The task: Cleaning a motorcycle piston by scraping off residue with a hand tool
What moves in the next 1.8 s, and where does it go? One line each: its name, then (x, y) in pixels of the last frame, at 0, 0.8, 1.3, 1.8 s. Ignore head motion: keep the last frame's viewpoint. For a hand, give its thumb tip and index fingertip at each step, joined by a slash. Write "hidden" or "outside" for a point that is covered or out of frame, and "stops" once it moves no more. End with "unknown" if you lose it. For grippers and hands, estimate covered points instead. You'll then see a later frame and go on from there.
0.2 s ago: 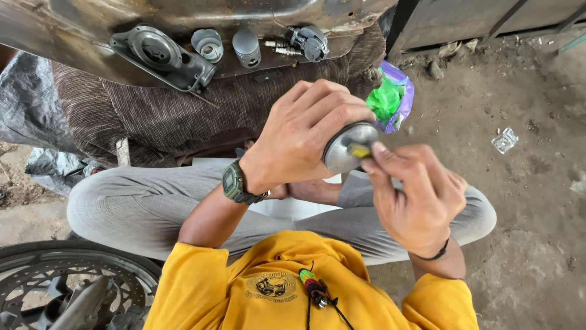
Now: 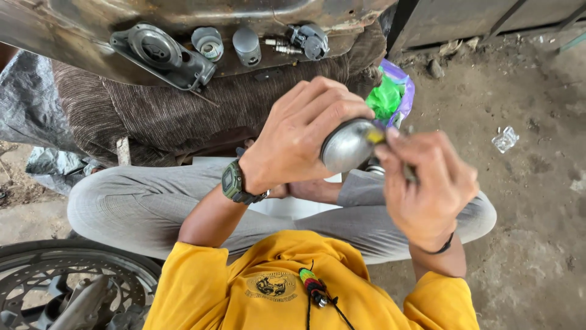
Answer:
round silver piston: (349, 145) (341, 138) (342, 132) (344, 129)
left hand: (359, 140)/(367, 113) (356, 148)/(362, 108) (359, 147)/(360, 101) (362, 145)/(359, 100)
right hand: (376, 140)/(386, 147) (375, 148)/(382, 149) (366, 149)/(380, 155) (364, 148)/(376, 151)

